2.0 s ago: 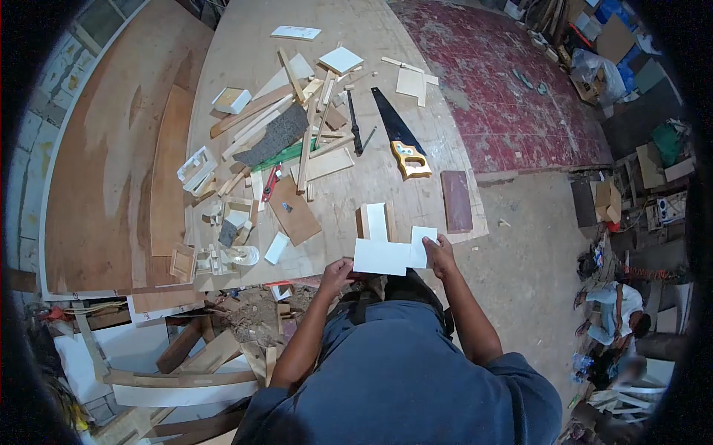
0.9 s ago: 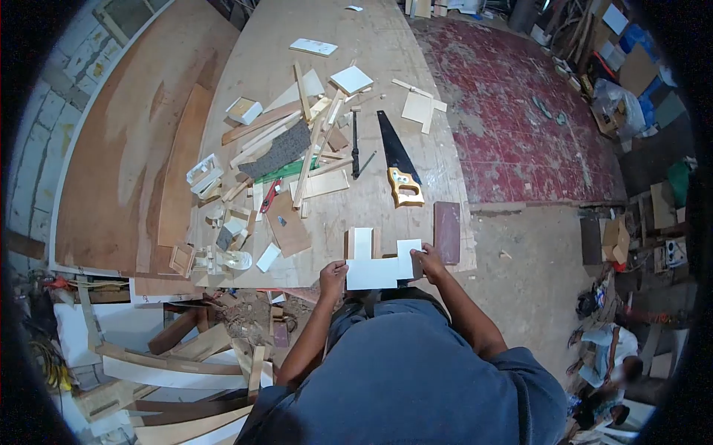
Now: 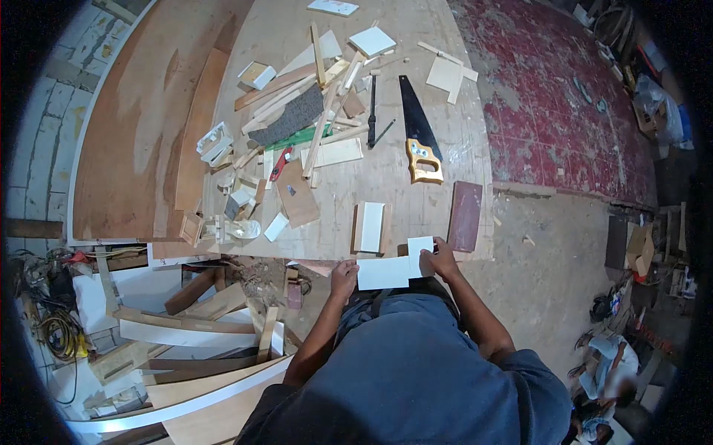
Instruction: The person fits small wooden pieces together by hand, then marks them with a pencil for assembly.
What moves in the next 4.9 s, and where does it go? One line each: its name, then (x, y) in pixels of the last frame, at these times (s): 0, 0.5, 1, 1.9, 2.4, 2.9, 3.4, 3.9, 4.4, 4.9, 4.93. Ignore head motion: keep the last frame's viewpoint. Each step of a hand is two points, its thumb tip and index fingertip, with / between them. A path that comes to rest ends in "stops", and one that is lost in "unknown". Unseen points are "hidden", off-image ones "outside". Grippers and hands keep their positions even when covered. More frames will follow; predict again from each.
white notched board: (393, 269) (389, 267) (384, 265) (386, 265) (384, 265) (384, 264) (384, 258) (380, 256) (380, 266) stops
left hand: (357, 266)/(357, 262) (357, 259)/(356, 255) (352, 256)/(351, 252) (354, 253)/(353, 248) (352, 252)/(351, 247) (353, 249)/(352, 243) (354, 245)/(354, 239) (354, 239)/(352, 234) (355, 255)/(354, 252) (363, 273)/(363, 265) (362, 273)/(363, 264)
right hand: (421, 252)/(429, 237) (418, 258)/(432, 234) (409, 261)/(423, 240) (398, 276)/(417, 250) (396, 275)/(417, 251) (397, 273)/(418, 249) (398, 261)/(419, 237) (389, 276)/(401, 243) (402, 273)/(399, 253) (376, 292)/(401, 263) (374, 290)/(399, 261)

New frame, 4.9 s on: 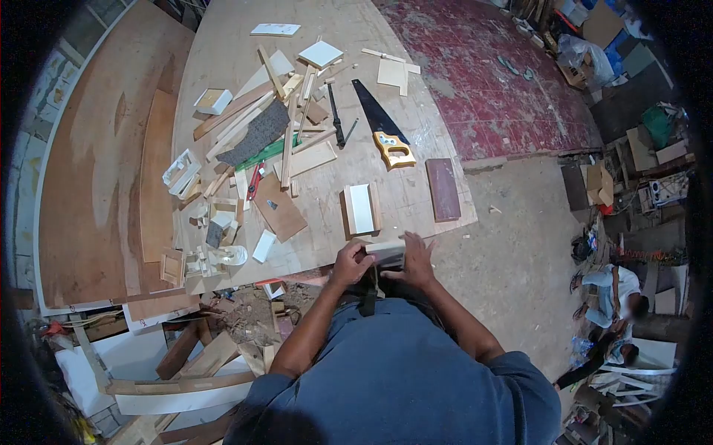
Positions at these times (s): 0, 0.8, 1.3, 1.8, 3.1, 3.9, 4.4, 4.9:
white notched board: (384, 248) (375, 263) (363, 255) (363, 251) stops
left hand: (374, 256)/(371, 249) (367, 282)/(361, 252) (351, 276)/(343, 243) (346, 267)/(346, 237) stops
right hand: (387, 273)/(404, 237) (398, 265)/(396, 259) (383, 260)/(389, 247) (383, 264)/(389, 232) (382, 262)/(385, 228) stops

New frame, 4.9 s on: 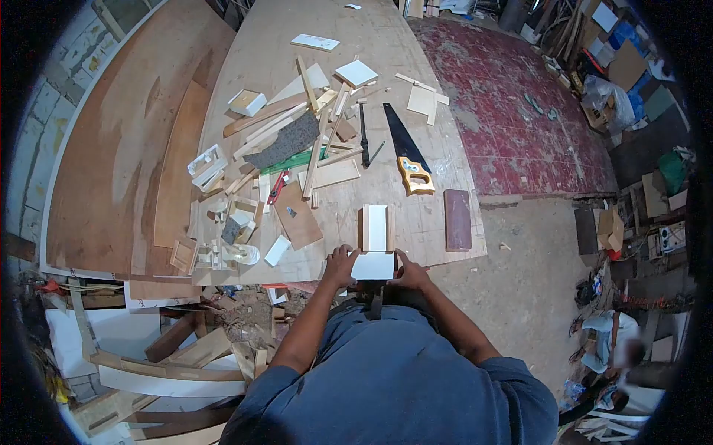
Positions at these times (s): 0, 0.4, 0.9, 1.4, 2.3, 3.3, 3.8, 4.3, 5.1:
left hand: (353, 283)/(360, 250) (355, 281)/(358, 249) (355, 278)/(355, 246) (356, 277)/(354, 247) (358, 276)/(360, 245) (356, 270)/(359, 239) stops
right hand: (390, 283)/(397, 249) (386, 208)/(390, 201) (367, 203)/(376, 203) (367, 203)/(376, 204) (398, 256)/(396, 251) (391, 253)/(396, 243) (387, 264)/(396, 239) (384, 195)/(382, 188) (376, 198)/(378, 195)

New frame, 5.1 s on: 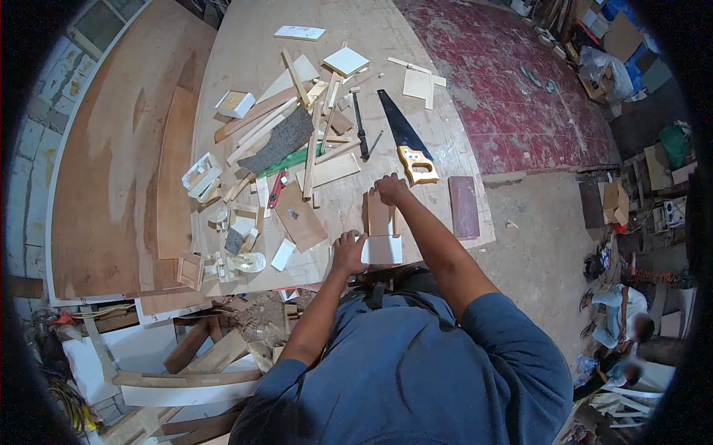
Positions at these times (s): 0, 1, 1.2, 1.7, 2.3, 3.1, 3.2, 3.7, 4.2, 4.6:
white notched board: (377, 251) (376, 250) (374, 247) (366, 249) (366, 252) stops
dark green pencil: (374, 144) (374, 144) (374, 144) (374, 142) (382, 191) (353, 213) (352, 213) (352, 224) stops
left hand: (365, 263)/(364, 234) (368, 266)/(363, 232) (372, 259)/(354, 223) (351, 285)/(329, 265) (346, 276)/(328, 254) (325, 290)/(308, 272) stops
right hand: (379, 193)/(381, 189) (382, 189)/(380, 186) (380, 165)/(377, 158) (378, 145)/(372, 144) (383, 201)/(370, 190) (357, 222)/(356, 217) (357, 224)/(357, 219) (360, 229)/(357, 227) stops

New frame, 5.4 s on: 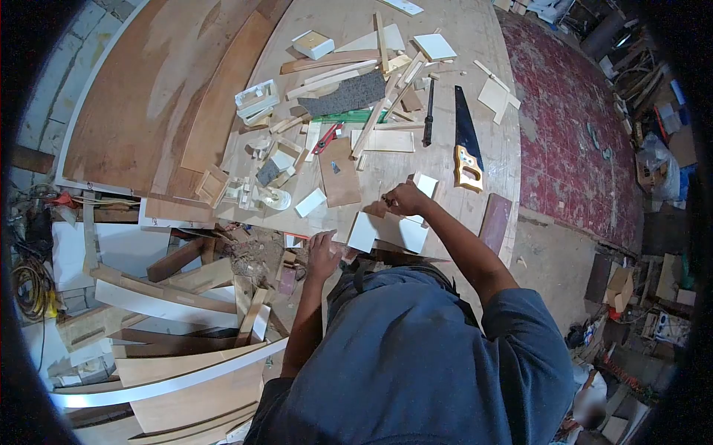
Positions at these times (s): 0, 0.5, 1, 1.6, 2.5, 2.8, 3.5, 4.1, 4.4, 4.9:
white notched board: (389, 231) (389, 231) (402, 233) (390, 238) (417, 216) (436, 212) (469, 202) (474, 206) (474, 209) (477, 215)
dark green pencil: (388, 199) (389, 199) (434, 234) (420, 230) (440, 232) (512, 187) (510, 238) (507, 236) (507, 240) (509, 246)
small wooden box with white panel: (419, 196) (419, 196) (419, 196) (419, 196) (442, 170) hidden hidden hidden hidden hidden
left hand: (340, 251)/(334, 230) (341, 250)/(335, 230) (383, 246)/(389, 210) (374, 254)/(373, 221) (384, 251)/(375, 194) (393, 256)/(397, 191) (431, 250)/(445, 177) (436, 249)/(458, 184) (436, 251)/(456, 187) (438, 257)/(461, 196)
right hand: (391, 208)/(394, 204) (391, 209)/(394, 204) (430, 231)/(426, 227) (418, 237)/(415, 224) (432, 222)/(430, 213) (498, 176)/(502, 176) (482, 216)/(498, 216) (475, 216)/(488, 215) (475, 219)/(489, 219) (479, 225)/(492, 224)

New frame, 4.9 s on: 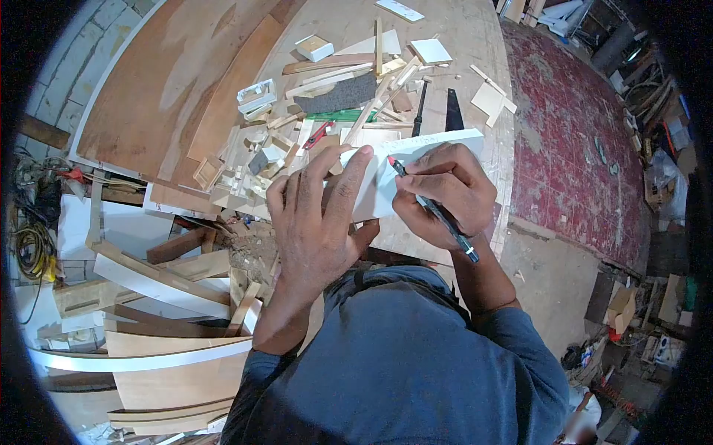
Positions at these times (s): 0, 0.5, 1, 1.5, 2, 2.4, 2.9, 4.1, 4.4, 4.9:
white notched board: (396, 175) (412, 184) (422, 193) (397, 197) (395, 220) (392, 216) (382, 230) stops
dark green pencil: (433, 208) (440, 212) (445, 214) (521, 192) (483, 185) (465, 182) (430, 272) (342, 307) stops
hand saw with yellow handle: (455, 113) (455, 113) (455, 113) (455, 113) (455, 113) (472, 114) (376, 188) (349, 262) stops
left hand: (368, 224)/(368, 150) (371, 228)/(372, 155) (376, 230)/(380, 158) (363, 231)/(366, 178) (376, 237)/(382, 207) (365, 239)/(358, 204) (354, 203)/(360, 198) (372, 230)/(369, 208) (380, 236)/(378, 206) (380, 236)/(379, 207)
right hand: (400, 187)/(404, 179) (404, 190)/(411, 184) (409, 194)/(416, 189) (506, 163)/(502, 153) (451, 189)/(451, 178) (468, 174)/(471, 164) (417, 249)/(422, 248) (362, 295)/(361, 292) (357, 299)/(357, 298) (349, 306)/(349, 303)

